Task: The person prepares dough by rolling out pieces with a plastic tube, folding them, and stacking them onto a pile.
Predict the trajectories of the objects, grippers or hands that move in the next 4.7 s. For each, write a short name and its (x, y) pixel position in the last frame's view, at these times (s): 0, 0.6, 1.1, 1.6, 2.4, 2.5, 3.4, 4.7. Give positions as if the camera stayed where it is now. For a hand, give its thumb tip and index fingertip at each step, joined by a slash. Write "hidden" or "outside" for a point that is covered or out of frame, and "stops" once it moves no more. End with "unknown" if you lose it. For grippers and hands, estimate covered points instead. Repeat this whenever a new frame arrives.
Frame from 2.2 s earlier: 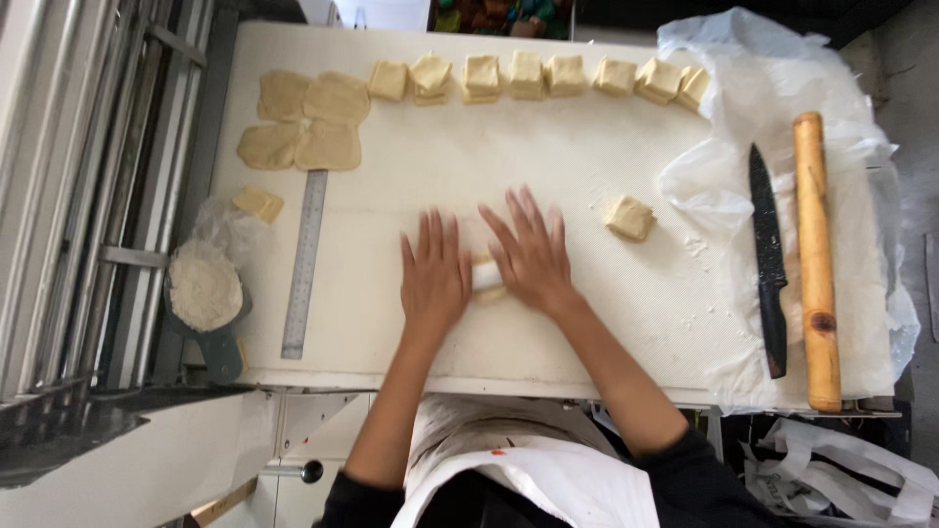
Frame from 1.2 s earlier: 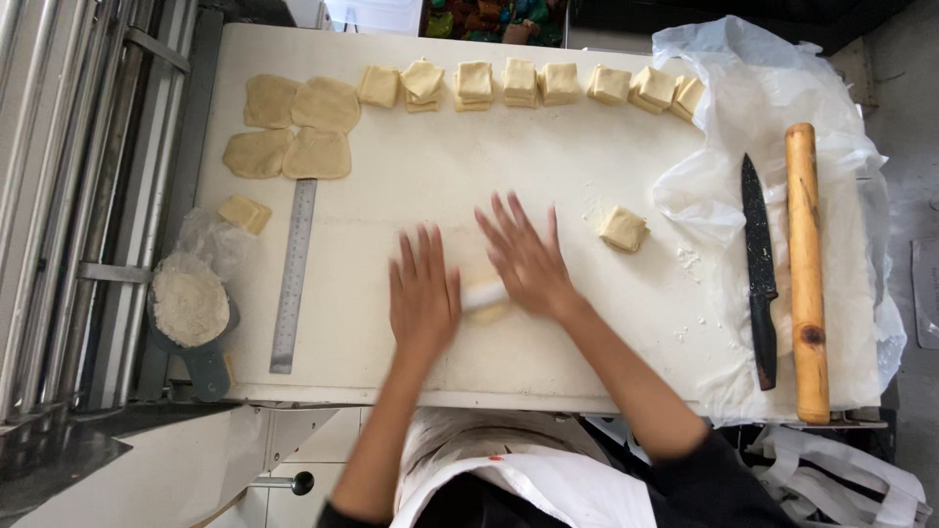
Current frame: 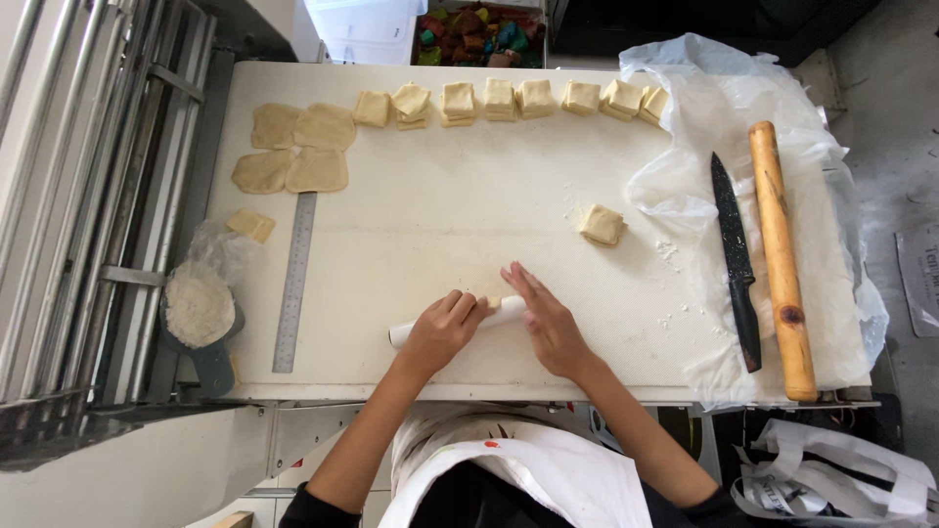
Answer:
white plastic tube: (458, 321) (457, 347) stops
square piece of dough: (487, 305) (379, 163) (363, 147) stops
stack of dough squares: (371, 109) (371, 109) (371, 109) (371, 109) (368, 111) (360, 99) (655, 325) (662, 315)
uneven stack of dough squares: (411, 104) (411, 104) (411, 104) (411, 104) (411, 104) (411, 104) (402, 108) (683, 279)
left hand: (483, 317)/(485, 301) (387, 143)/(387, 139) (372, 183)/(358, 171) (351, 151)/(341, 142) (367, 116)/(321, 54) (366, 115)/(315, 45) (404, 109)/(376, 79) (603, 213)/(600, 214)
right hand: (521, 309)/(517, 261) (510, 343)/(505, 310) (507, 348)/(506, 313) (506, 351)/(505, 318) (502, 352)/(502, 318) (501, 355)/(503, 316) (669, 298)/(700, 277) (535, 321)/(539, 289)

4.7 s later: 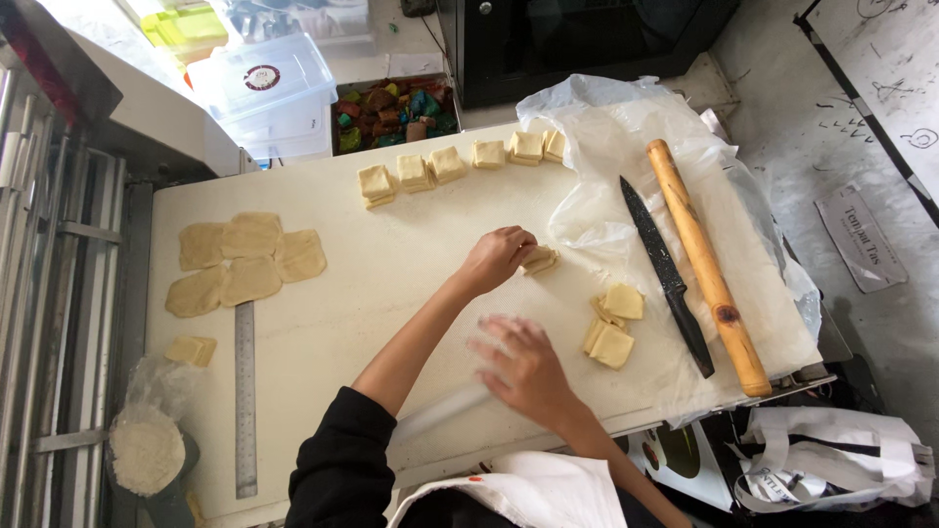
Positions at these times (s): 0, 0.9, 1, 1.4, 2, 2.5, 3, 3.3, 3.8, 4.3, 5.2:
white plastic tube: (443, 409) (423, 408) (432, 390) (424, 315) (435, 309) (435, 308) (448, 353) (492, 322) (544, 293) (463, 311) (420, 294)
square piece of dough: (531, 254) (449, 314) (449, 314) (441, 303) (449, 318) (442, 302) (445, 320) (445, 320) (456, 332) (430, 319) (430, 313)
left hand: (533, 245)/(531, 246) (414, 379)/(408, 355) (425, 383)/(415, 357) (422, 308)/(407, 270) (424, 290)/(390, 259) (430, 314)/(389, 288) (426, 375)/(419, 350) (433, 300)/(401, 278) (468, 315)/(458, 314) (374, 316)/(361, 301) (406, 257)/(393, 223)
right hand: (489, 364)/(484, 333) (464, 415)/(452, 380) (462, 398)/(453, 368) (451, 306)/(445, 277) (441, 280)/(432, 244) (461, 285)/(456, 245) (493, 354)/(479, 325) (499, 349)/(512, 340) (529, 336)/(542, 340) (487, 335)/(505, 311) (431, 270)/(426, 233)

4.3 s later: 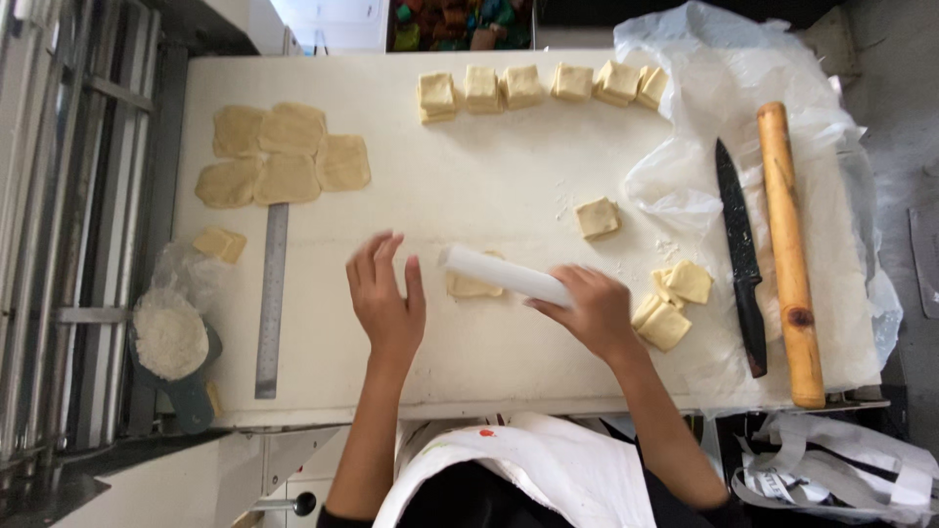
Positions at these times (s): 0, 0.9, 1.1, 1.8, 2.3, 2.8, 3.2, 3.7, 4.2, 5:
white plastic tube: (514, 279) (469, 250) (472, 246) (474, 304) (468, 274) (461, 284) (464, 281) (465, 260) (462, 285) (454, 310)
square piece of dough: (474, 277) (471, 267) (474, 266) (481, 300) (474, 275) (476, 283) (473, 279) (471, 278) (470, 277) (481, 306)
left hand: (415, 262)/(404, 243) (457, 201)/(449, 159) (453, 201)/(442, 165) (456, 308)/(422, 265) (455, 257)/(449, 229) (463, 272)/(467, 249) (454, 255)/(446, 243) (454, 224)/(446, 187) (459, 281)/(433, 233) (470, 320)/(472, 306)
right hand: (529, 305)/(554, 283) (482, 221)/(484, 178) (487, 208)/(487, 168) (515, 298)/(514, 252) (494, 267)/(504, 217) (491, 284)/(498, 236) (489, 271)/(496, 231) (484, 230)/(489, 194) (491, 285)/(504, 235) (508, 326)/(500, 287)

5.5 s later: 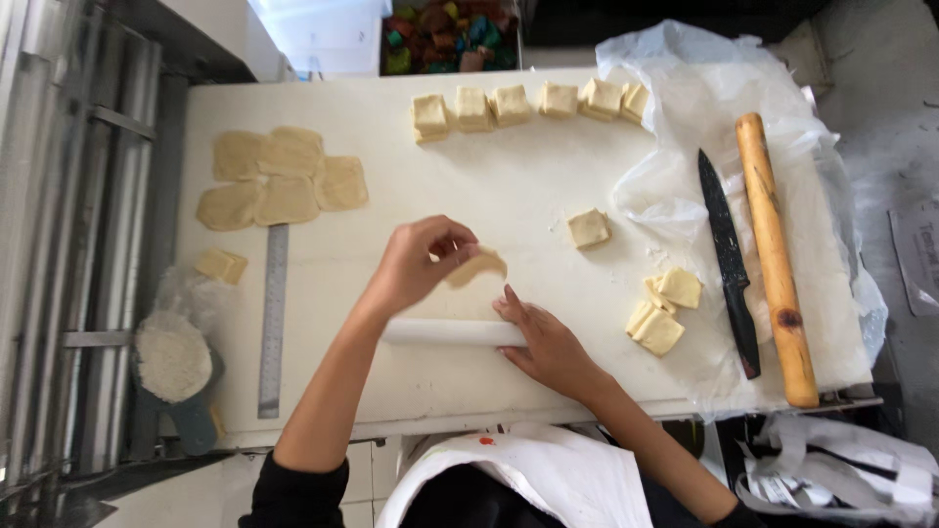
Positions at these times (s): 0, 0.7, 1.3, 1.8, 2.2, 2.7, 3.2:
square piece of dough: (477, 265) (346, 125) (351, 119) (363, 135) stops
left hand: (468, 252)/(468, 245) (359, 159)/(353, 150) (360, 130)/(349, 125) (362, 144)/(347, 119) (387, 159)/(366, 131) (455, 275)/(447, 240) (447, 320)/(443, 297)
right hand: (504, 350)/(510, 287) (502, 349)/(503, 303) (499, 353)/(501, 309) (500, 353)/(501, 308) (545, 297)/(551, 259) (591, 246)/(597, 229) (585, 251)/(597, 225)

